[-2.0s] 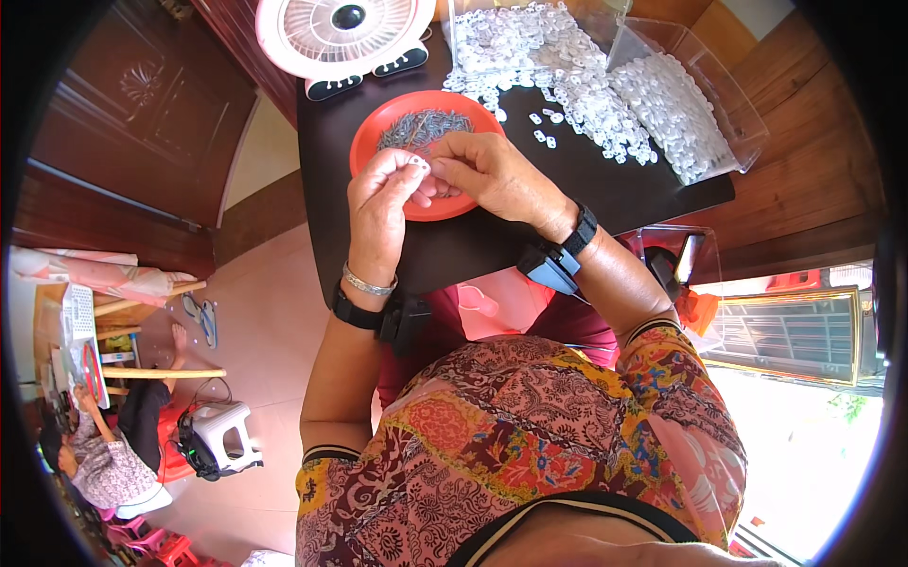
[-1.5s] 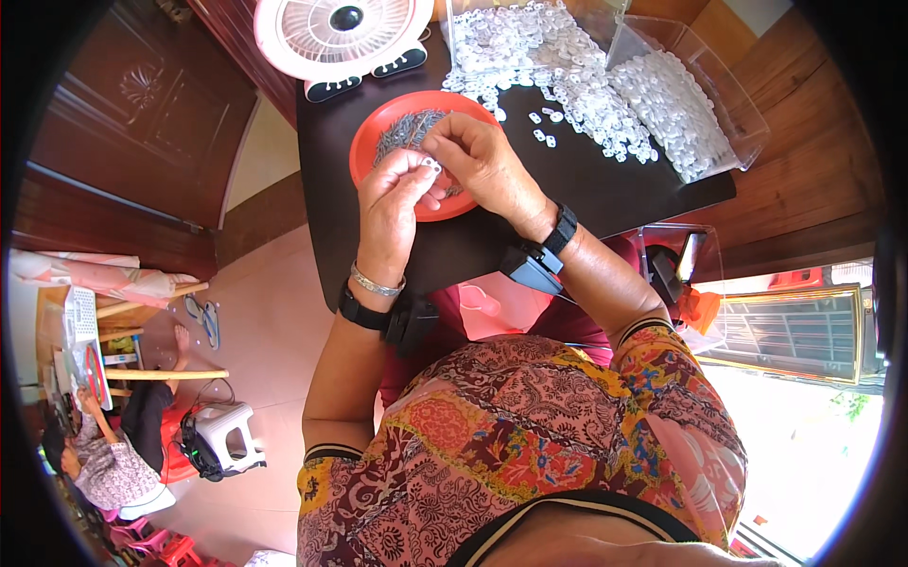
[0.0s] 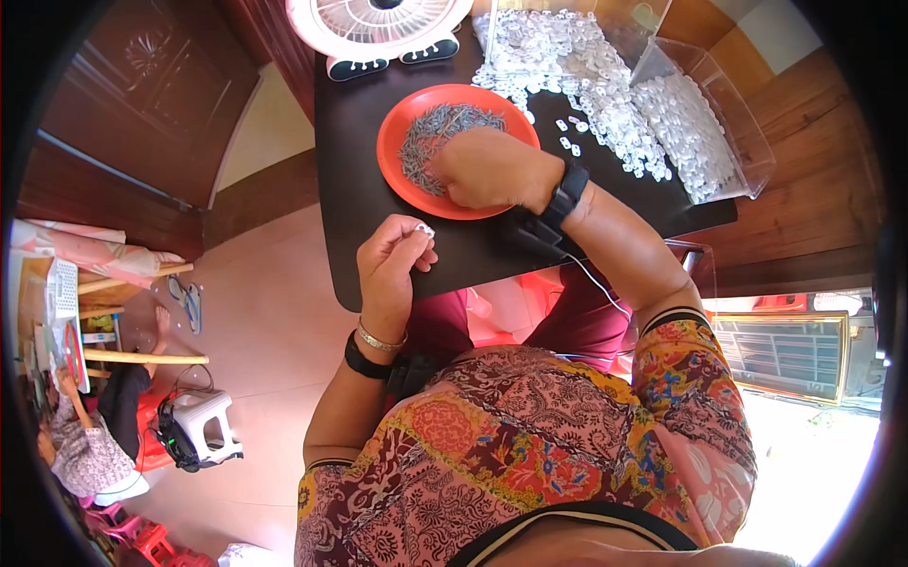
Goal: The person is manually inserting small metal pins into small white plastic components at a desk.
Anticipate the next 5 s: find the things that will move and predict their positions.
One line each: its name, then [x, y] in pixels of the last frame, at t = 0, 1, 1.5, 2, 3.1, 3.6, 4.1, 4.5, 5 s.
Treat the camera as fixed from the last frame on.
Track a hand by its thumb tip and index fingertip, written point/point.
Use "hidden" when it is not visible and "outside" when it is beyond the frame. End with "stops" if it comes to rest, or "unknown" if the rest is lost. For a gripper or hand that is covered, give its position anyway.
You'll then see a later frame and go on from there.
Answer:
small white plastic insert: [426, 231] [567, 224] [593, 232] [614, 239] [583, 234] [580, 229] [580, 230] [574, 231] [577, 241]
small metal pin: hidden hidden hidden [641, 236] [590, 231] [585, 226] [585, 228] [579, 230] [573, 224]
left hand: [419, 231]/[428, 235] [561, 221]/[565, 232] [632, 248]/[630, 259] [613, 237]/[612, 248] [584, 233]/[581, 243] [581, 227]/[578, 239] [580, 230]/[579, 240] [576, 233]/[573, 242] [579, 240]/[576, 254]
right hand: [460, 184]/[459, 178] [608, 224]/[598, 230] [650, 252]/[645, 255] [651, 233]/[637, 235] [601, 230]/[591, 231] [595, 221]/[585, 225] [596, 225]/[586, 228] [587, 231]/[583, 233] [589, 240]/[592, 240]

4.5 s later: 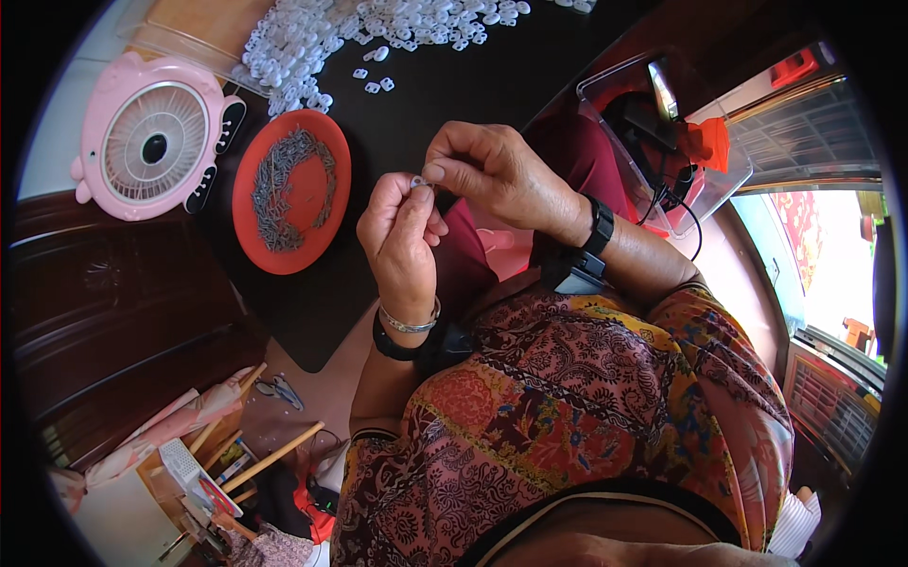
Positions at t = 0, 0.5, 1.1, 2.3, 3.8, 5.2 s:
small metal pin: [423, 177] [412, 177] [400, 176] [406, 176] [403, 180] hidden
white oval plastic shell: hidden hidden hidden hidden [403, 165] [427, 181]
left hand: [422, 183]/[430, 193] [429, 188]/[443, 202] [397, 190]/[413, 204] [400, 189]/[414, 206] [398, 190]/[407, 210] [401, 180]/[419, 201]
right hand: [428, 173]/[436, 172] [434, 184]/[445, 175] [382, 58]/[377, 47] [352, 57]/[351, 46] [415, 165]/[401, 160] [425, 207]/[413, 176]

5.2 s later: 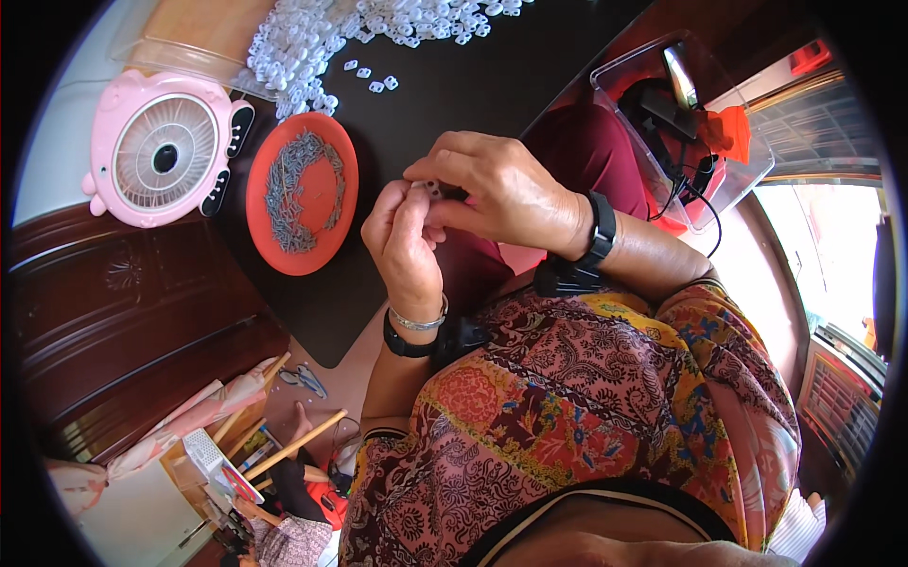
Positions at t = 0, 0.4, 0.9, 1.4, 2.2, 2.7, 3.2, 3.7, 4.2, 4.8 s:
small white plastic insert: [428, 191] [423, 197] [416, 203] [409, 211] hidden hidden hidden hidden hidden hidden
white oval plastic shell: [433, 186] [426, 191] [419, 199] [411, 206] hidden hidden hidden hidden hidden hidden
left hand: [407, 185]/[427, 205] [398, 201]/[423, 222] [390, 198]/[411, 199] [393, 210]/[410, 218] [396, 203]/[415, 217] [399, 197]/[419, 210] [411, 200]/[427, 216] [399, 215]/[417, 229] [398, 217]/[417, 229] [396, 225]/[414, 236]
right hand: [432, 212]/[418, 181] [437, 220]/[433, 202] [423, 216]/[390, 180] [421, 229]/[401, 199] [425, 222]/[429, 208] [422, 219]/[409, 197] unknown

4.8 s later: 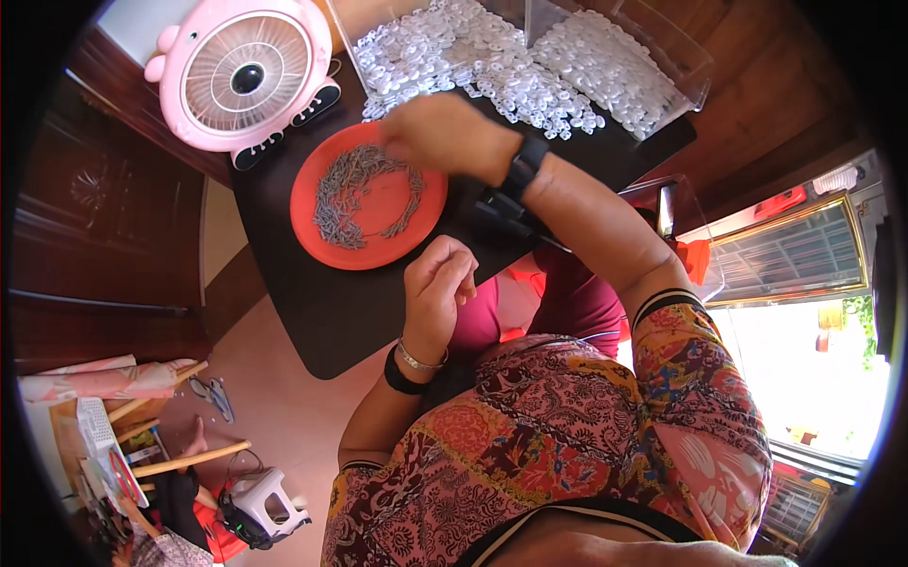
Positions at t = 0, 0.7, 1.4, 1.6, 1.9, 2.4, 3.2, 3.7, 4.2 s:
small white plastic insert: hidden hidden [428, 254] [407, 259] [411, 263] [416, 259] [445, 232] [472, 238] [479, 247]
left hand: [463, 253]/[473, 269] [466, 248]/[476, 264] [418, 258]/[437, 267] [400, 263]/[416, 271] [400, 269]/[414, 277] [410, 264]/[423, 275] [454, 232]/[465, 246] [484, 237]/[485, 255] [487, 246]/[484, 265]
right hand: [401, 147]/[402, 140] [465, 127]/[465, 120] [438, 231]/[430, 222] [395, 176]/[393, 169] [391, 174]/[393, 171] [392, 184]/[400, 176] [466, 185]/[452, 183] [501, 216]/[492, 226] [498, 235]/[500, 237]

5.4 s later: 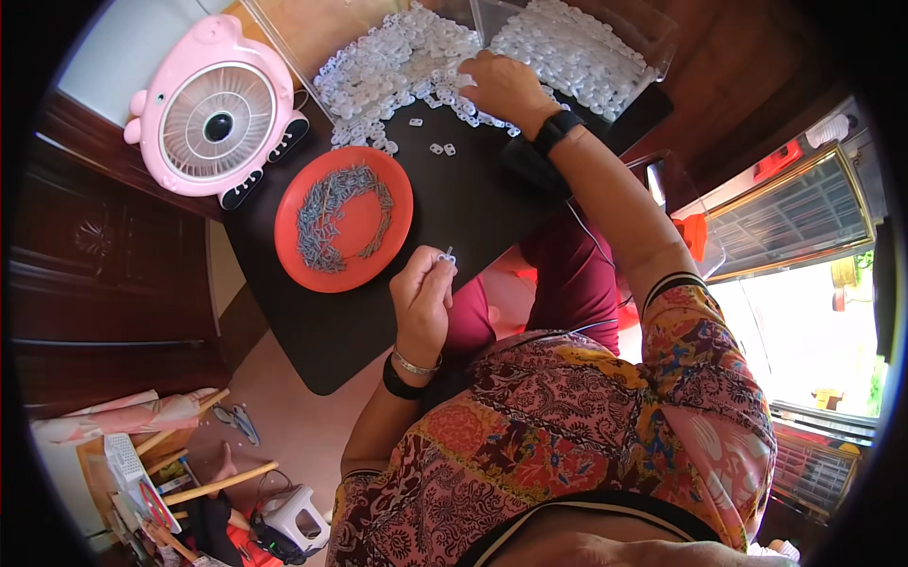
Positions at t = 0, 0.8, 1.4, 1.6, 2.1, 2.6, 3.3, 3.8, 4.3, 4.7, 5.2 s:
small white plastic insert: [447, 258] [432, 235] [439, 247] [425, 245] [464, 215] [487, 190] [421, 165] [384, 179] [374, 199] [379, 200] [388, 194]
small metal pin: [450, 249] [434, 227] [440, 238] [426, 236] [462, 206] [485, 180] [421, 154] [385, 172] [375, 189] [381, 191] [388, 187]
white oval plastic shell: hidden hidden [474, 136] [487, 163] [505, 201] [515, 196] [451, 150] [391, 173] [380, 173] [384, 175] [389, 172]
left hand: [444, 260]/[449, 276] [432, 236]/[439, 251] [437, 249]/[441, 266] [423, 246]/[432, 258] [458, 220]/[471, 229] [475, 188]/[487, 208] [412, 166]/[427, 182] [373, 184]/[396, 192] [369, 200]/[377, 222] [377, 202]/[383, 222] [387, 198]/[391, 216]
right hand: [463, 93]/[464, 82] [439, 91]/[441, 87] [482, 134]/[472, 133] [495, 165]/[480, 158] [516, 208]/[499, 194] [521, 210]/[510, 191] [460, 152]/[439, 142] [406, 172]/[395, 166] [394, 165]/[382, 163] [396, 172]/[385, 166] [402, 170]/[389, 164]

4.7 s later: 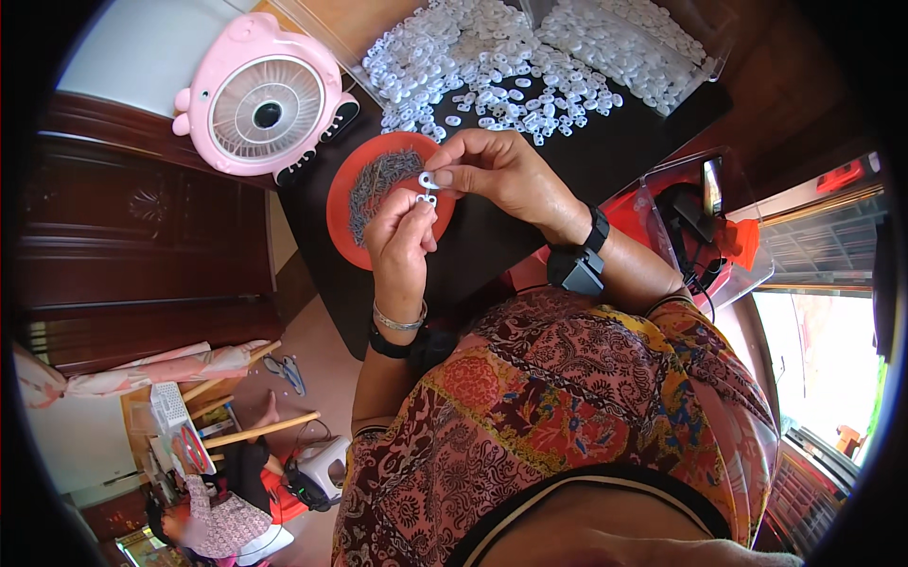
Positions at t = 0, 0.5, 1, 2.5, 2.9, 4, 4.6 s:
white oval plastic shell: [428, 180] [434, 176] [438, 180] [459, 212] hidden hidden hidden
left hand: [423, 202]/[429, 221] [433, 199]/[436, 215] [435, 191]/[443, 212] [440, 203]/[461, 216] [436, 209]/[455, 227] [425, 204]/[450, 215] [448, 208]/[467, 222]
right hand: [440, 177]/[430, 170] [447, 174]/[434, 167] [452, 198]/[439, 180] [462, 228]/[454, 201] [457, 231]/[454, 209] [506, 143]/[505, 135] [501, 126]/[500, 125]

